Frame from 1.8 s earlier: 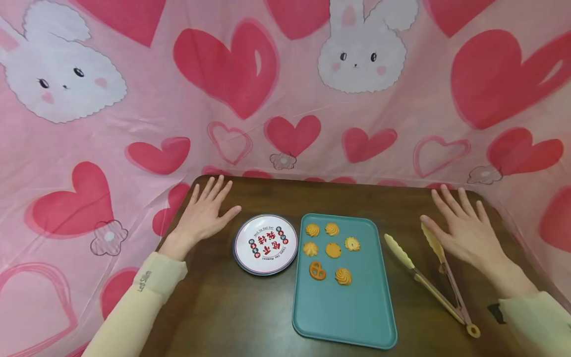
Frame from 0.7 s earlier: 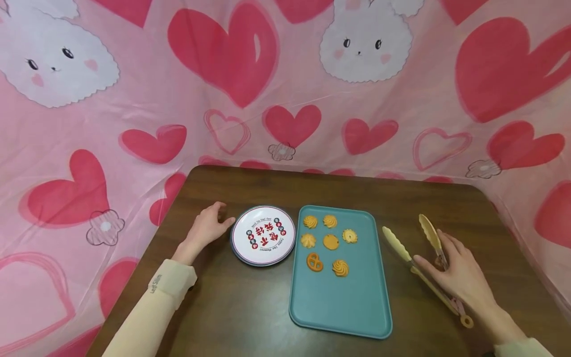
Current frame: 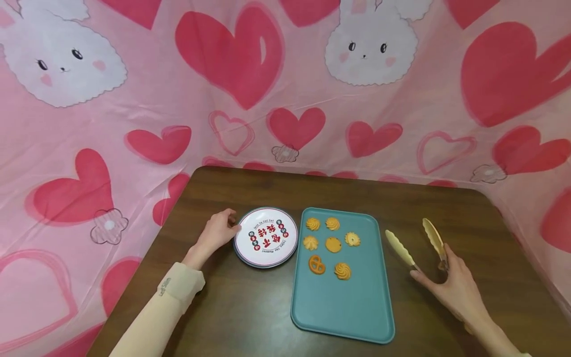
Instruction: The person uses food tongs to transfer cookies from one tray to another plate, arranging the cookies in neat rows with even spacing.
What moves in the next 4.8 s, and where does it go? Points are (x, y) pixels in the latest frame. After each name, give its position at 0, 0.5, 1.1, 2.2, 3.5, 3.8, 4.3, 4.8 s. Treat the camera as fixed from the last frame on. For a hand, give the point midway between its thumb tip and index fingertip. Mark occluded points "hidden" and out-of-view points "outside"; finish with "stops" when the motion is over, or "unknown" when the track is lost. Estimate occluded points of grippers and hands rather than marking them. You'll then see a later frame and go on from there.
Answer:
yellow-tipped metal tongs: (430, 272) (429, 272) (429, 268) (399, 250) (396, 244) (388, 233) (349, 214) (315, 212)
pale round cookie with center hole: (352, 239) (352, 239) (352, 239) (352, 239) (353, 233) (345, 223) (312, 209) (282, 210)
right hand: (434, 260) (435, 262) (433, 259) (390, 249) (387, 243) (378, 232) (343, 215) (309, 213)

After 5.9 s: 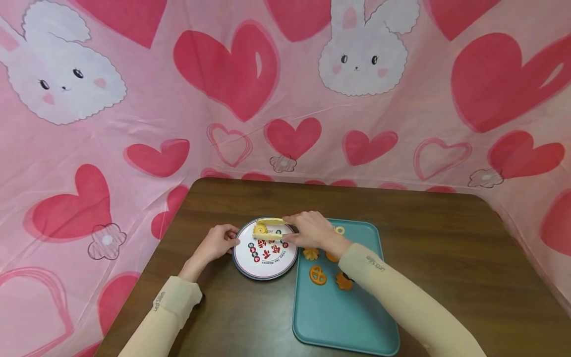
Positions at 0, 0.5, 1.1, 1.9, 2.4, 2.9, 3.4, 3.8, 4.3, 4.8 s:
yellow-tipped metal tongs: (290, 229) (290, 229) (313, 223) (356, 230) (368, 236) (370, 238) (370, 238) (370, 238) (367, 232) (351, 224)
golden swirl cookie: (333, 232) (333, 232) (333, 232) (333, 232) (333, 232) (333, 232) (333, 231) (332, 231) (329, 226) (314, 221)
right hand: (282, 231) (282, 231) (306, 225) (350, 231) (362, 237) (363, 239) (363, 241) (363, 241) (360, 233) (344, 225)

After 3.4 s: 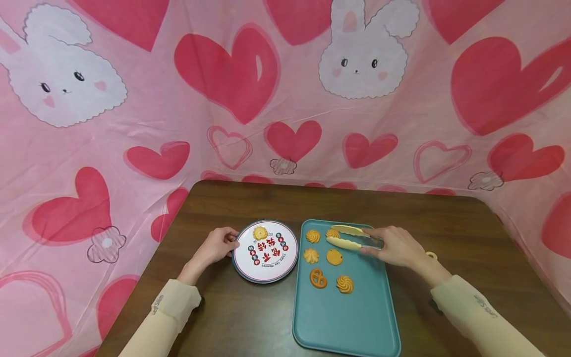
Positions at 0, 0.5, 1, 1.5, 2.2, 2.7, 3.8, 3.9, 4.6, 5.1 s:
yellow-tipped metal tongs: (370, 241) (370, 241) (368, 235) (351, 226) (327, 226) (316, 229) (309, 231) (309, 231) (311, 232) (318, 230)
golden swirl cookie: (333, 234) (333, 234) (329, 229) (314, 224) (293, 226) (282, 230) (277, 232) stops
right hand: (363, 243) (364, 243) (361, 236) (344, 228) (321, 227) (309, 232) (301, 233) (301, 233) (305, 233) (311, 231)

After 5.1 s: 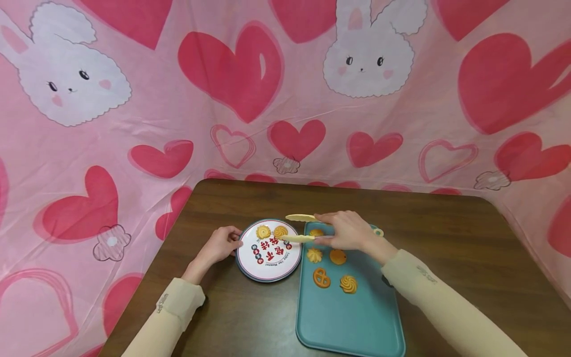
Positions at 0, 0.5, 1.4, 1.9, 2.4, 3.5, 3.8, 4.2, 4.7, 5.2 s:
yellow-tipped metal tongs: (322, 229) (339, 228) (354, 238) (354, 239) (354, 239) (341, 229) (329, 227) (314, 229) (300, 237) (289, 242)
golden swirl cookie: (316, 234) (316, 234) (316, 234) (316, 234) (317, 234) (303, 226) (291, 226) (277, 228) (266, 238) (255, 245)
right hand: (315, 231) (331, 229) (346, 239) (346, 240) (346, 240) (333, 231) (321, 230) (307, 232) (292, 239) (281, 245)

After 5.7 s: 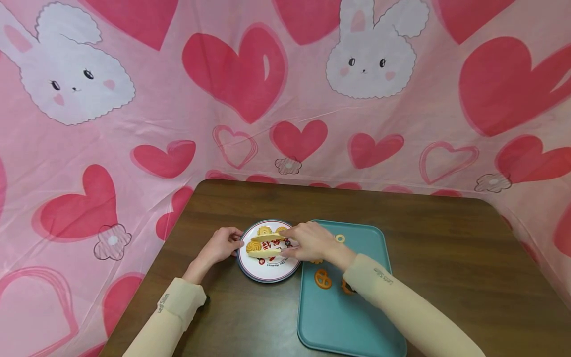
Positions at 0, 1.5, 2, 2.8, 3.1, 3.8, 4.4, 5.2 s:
yellow-tipped metal tongs: (287, 244) (304, 236) (335, 235) (373, 255) (377, 258) (378, 261) (378, 261) (362, 247)
flat golden round cookie: (339, 258) (339, 258) (339, 258) (339, 258) (339, 258) (338, 256) (338, 255) (322, 243)
right hand: (279, 247) (296, 239) (327, 237) (365, 257) (369, 261) (371, 264) (371, 263) (354, 249)

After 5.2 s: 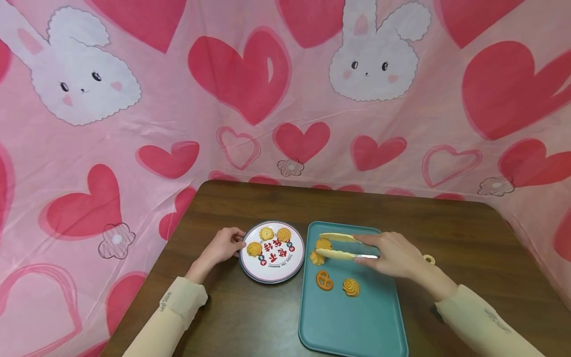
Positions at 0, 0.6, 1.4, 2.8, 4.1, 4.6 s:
yellow-tipped metal tongs: (364, 249) (341, 243) (313, 244) (305, 246) (339, 243) (363, 251)
flat golden round cookie: (324, 245) (303, 243) (279, 247) (273, 250) stops
right hand: (356, 252) (333, 246) (306, 246) (296, 249) (331, 246) (355, 255)

